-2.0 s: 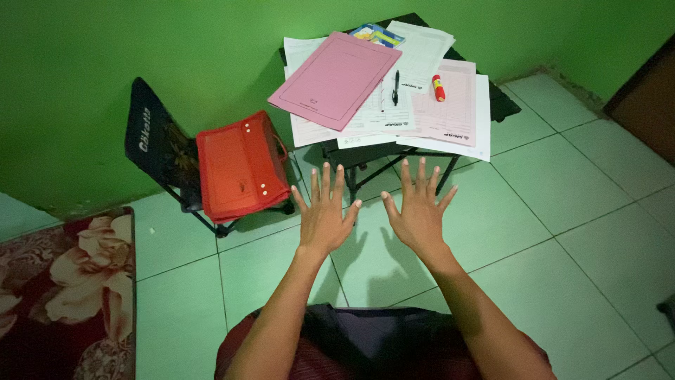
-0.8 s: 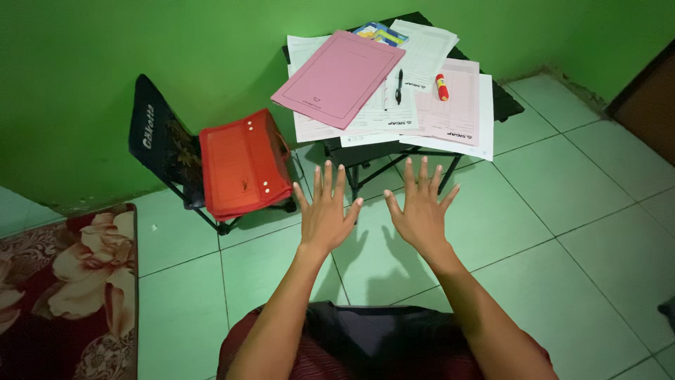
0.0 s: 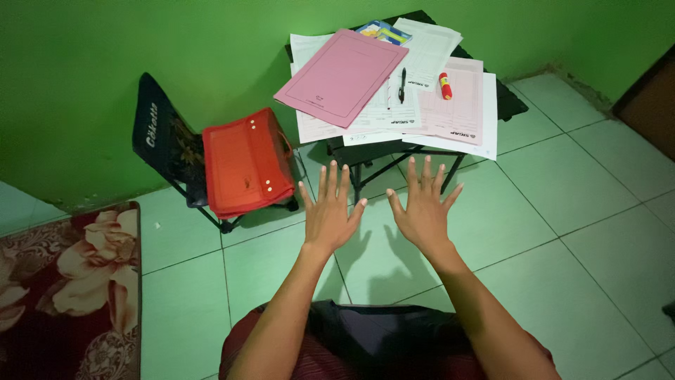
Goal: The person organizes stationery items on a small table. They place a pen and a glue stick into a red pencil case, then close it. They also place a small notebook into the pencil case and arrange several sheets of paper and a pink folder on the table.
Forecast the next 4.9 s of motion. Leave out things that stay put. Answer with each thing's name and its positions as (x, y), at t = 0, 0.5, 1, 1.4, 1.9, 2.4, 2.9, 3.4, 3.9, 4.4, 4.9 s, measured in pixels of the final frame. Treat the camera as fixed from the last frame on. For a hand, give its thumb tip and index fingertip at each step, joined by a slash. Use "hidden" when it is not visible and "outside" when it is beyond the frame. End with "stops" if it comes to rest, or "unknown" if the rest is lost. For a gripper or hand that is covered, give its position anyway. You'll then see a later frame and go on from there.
left hand: (363, 202)/(343, 168) (362, 202)/(342, 168) (363, 202)/(342, 167) (362, 201)/(341, 166) (369, 201)/(346, 166) (367, 202)/(346, 166) (369, 158)/(351, 126) (368, 150)/(350, 121) (368, 140)/(350, 111) (371, 125)/(352, 103) (370, 120)/(354, 99)
right hand: (390, 193)/(414, 160) (389, 193)/(414, 160) (388, 193)/(413, 160) (389, 193)/(413, 160) (385, 195)/(409, 160) (382, 191)/(405, 158) (391, 150)/(414, 120) (393, 146)/(416, 117) (394, 136)/(414, 107) (401, 125)/(417, 101) (398, 120)/(415, 97)

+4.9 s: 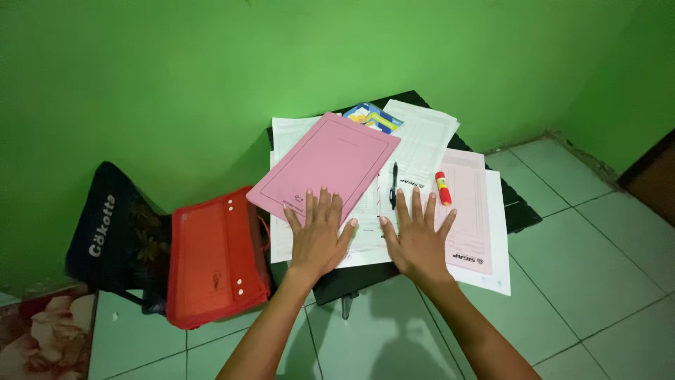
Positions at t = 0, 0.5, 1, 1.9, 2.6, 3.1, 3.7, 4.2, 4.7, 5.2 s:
red and yellow glue stick: (443, 189) (443, 189) (443, 189) (443, 189) (443, 189) (443, 189) (443, 189) (424, 182) (417, 183) (415, 183)
left hand: (353, 224)/(335, 196) (359, 216)/(338, 189) (356, 207)/(338, 181) (363, 211)/(342, 189) (359, 217)/(334, 194) (360, 219)/(338, 195) (357, 216)/(334, 191) (344, 216)/(337, 201) (346, 214)/(338, 199) (353, 216)/(345, 201)
right hand: (385, 222)/(403, 194) (390, 215)/(408, 188) (374, 206)/(393, 178) (379, 200)/(400, 175) (368, 213)/(388, 186) (372, 224)/(383, 190) (430, 204)/(442, 177) (431, 195)/(436, 185) (415, 202)/(427, 185) (415, 198)/(428, 186)

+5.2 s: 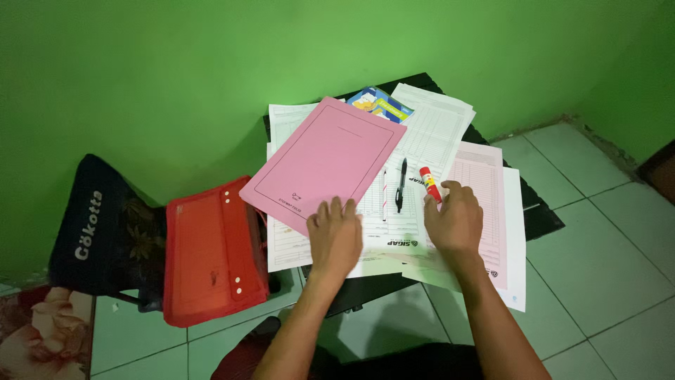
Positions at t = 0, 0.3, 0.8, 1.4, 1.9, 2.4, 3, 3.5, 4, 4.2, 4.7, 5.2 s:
red and yellow glue stick: (430, 185) (433, 183) (428, 182) (424, 186) (425, 187) (427, 186) (426, 190) (426, 189) (464, 171) (466, 175) (437, 180) (409, 188)
black pen: (401, 185) (401, 185) (401, 185) (401, 185) (401, 185) (404, 181) (317, 174) (320, 163) (406, 172) (403, 174) (396, 189) (395, 187)
thin white and pink pen: (384, 195) (384, 195) (383, 189) (362, 184) (344, 184) (326, 190) (326, 190) (314, 176) (409, 186) (409, 192) (404, 196) (404, 196)
left hand: (358, 219)/(350, 202) (396, 229)/(395, 210) (373, 226)/(377, 207) (350, 215)/(349, 202) (367, 208)/(350, 198) (406, 206)/(393, 204) (311, 189)/(307, 189) (313, 197)/(310, 187) (395, 201)/(394, 202) (388, 196)/(386, 198) (393, 207)/(383, 206) (391, 207)/(384, 204)
right hand: (429, 200)/(444, 187) (430, 198)/(439, 185) (428, 192)/(437, 189) (421, 204)/(436, 196) (422, 201)/(434, 192) (421, 200)/(433, 189) (420, 201)/(430, 193) (421, 200)/(429, 192) (454, 182)/(449, 185) (448, 187)/(448, 188) (424, 197)/(428, 199) (423, 196)/(429, 198)

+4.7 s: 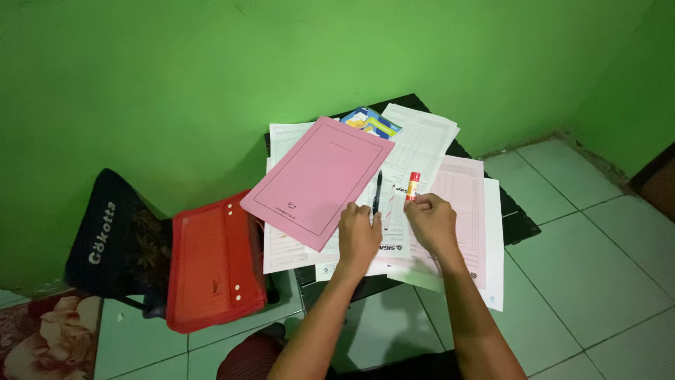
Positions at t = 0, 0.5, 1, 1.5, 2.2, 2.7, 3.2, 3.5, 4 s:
red and yellow glue stick: (412, 188) (387, 195) stops
red zippered document case: (216, 263) (216, 263) (216, 263) (216, 263) (216, 263) (214, 265) (190, 251) (174, 232) (197, 100)
left hand: (379, 214)/(370, 213) (377, 214)/(371, 212) (377, 209)/(370, 208) (318, 205)/(306, 191) (251, 236)/(234, 236) (278, 296)/(242, 273) (207, 263)/(202, 260) (139, 252)/(132, 258) (102, 188)/(76, 170)
right hand: (407, 204)/(411, 207) (406, 203)/(412, 206) (396, 208)/(407, 197) (375, 215)/(389, 193) (357, 228)/(369, 202) (356, 231)/(369, 206) (353, 229)/(367, 204) (352, 226)/(365, 204) (363, 209)/(378, 187)

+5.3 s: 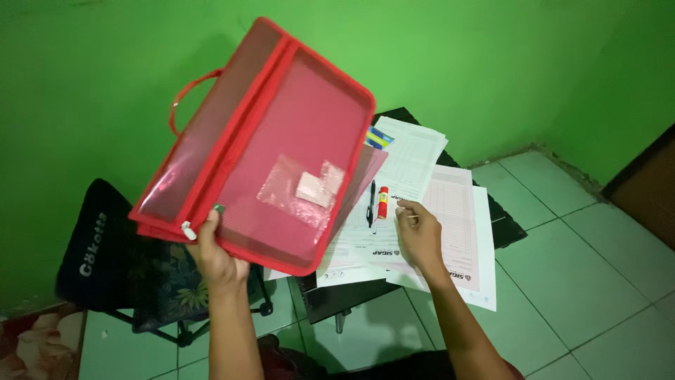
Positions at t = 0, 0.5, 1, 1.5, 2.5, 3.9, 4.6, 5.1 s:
red and yellow glue stick: (383, 203) (386, 205) (406, 204) (435, 210) (433, 212) (441, 224) stops
black pen: (371, 204) (375, 203) (395, 197) (426, 205) (425, 216) stops
red zippered document case: (258, 150) (266, 178) (296, 192) (331, 203) (304, 174) (288, 179) (311, 182) (306, 182)
left hand: (215, 214)/(202, 199) (220, 222)/(209, 204) (252, 219)/(241, 202) (277, 216)/(270, 200) (281, 211)/(276, 199) (248, 204)/(264, 204) (240, 203)/(249, 192) (261, 200)/(232, 185)
right hand: (399, 211)/(398, 205) (374, 217)/(381, 199) (397, 219)/(400, 211) (426, 222)/(428, 211) (418, 231)/(437, 208) (270, 223)/(275, 215) (413, 113)/(417, 111) (446, 199)/(451, 199)

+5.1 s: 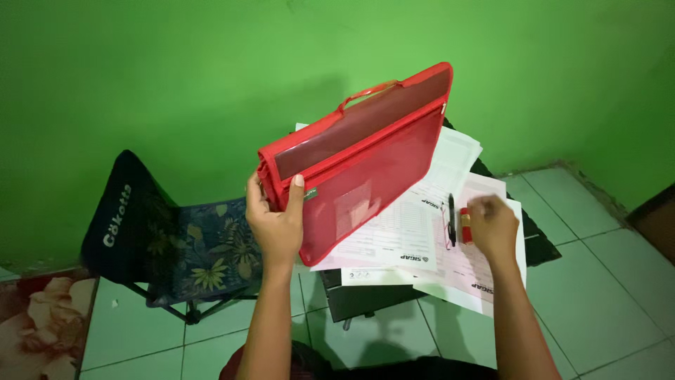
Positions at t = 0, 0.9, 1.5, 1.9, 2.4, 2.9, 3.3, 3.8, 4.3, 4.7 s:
red and yellow glue stick: (466, 226) (473, 217) (460, 204) (444, 206) (423, 212) (374, 173) (374, 174) (384, 163) (430, 122) (404, 121)
red zippered document case: (356, 161) (355, 157) (353, 151) (352, 149) (351, 150) (350, 149) (349, 153) (356, 155) (351, 157) (353, 160)
left hand: (298, 178)/(270, 159) (318, 189)/(310, 162) (328, 190)/(315, 163) (326, 191)/(318, 165) (327, 196)/(312, 167) (329, 198)/(312, 168) (334, 198)/(313, 166) (367, 190)/(353, 153) (378, 191)/(364, 170) (384, 193)/(368, 171)
right hand: (472, 201)/(477, 202) (471, 227)/(475, 226) (469, 217)/(444, 203) (450, 229)/(427, 207) (426, 221)/(414, 218) (378, 186)/(378, 175) (381, 185)/(382, 168) (389, 174)/(392, 158) (426, 130)/(417, 133) (399, 137)/(406, 121)

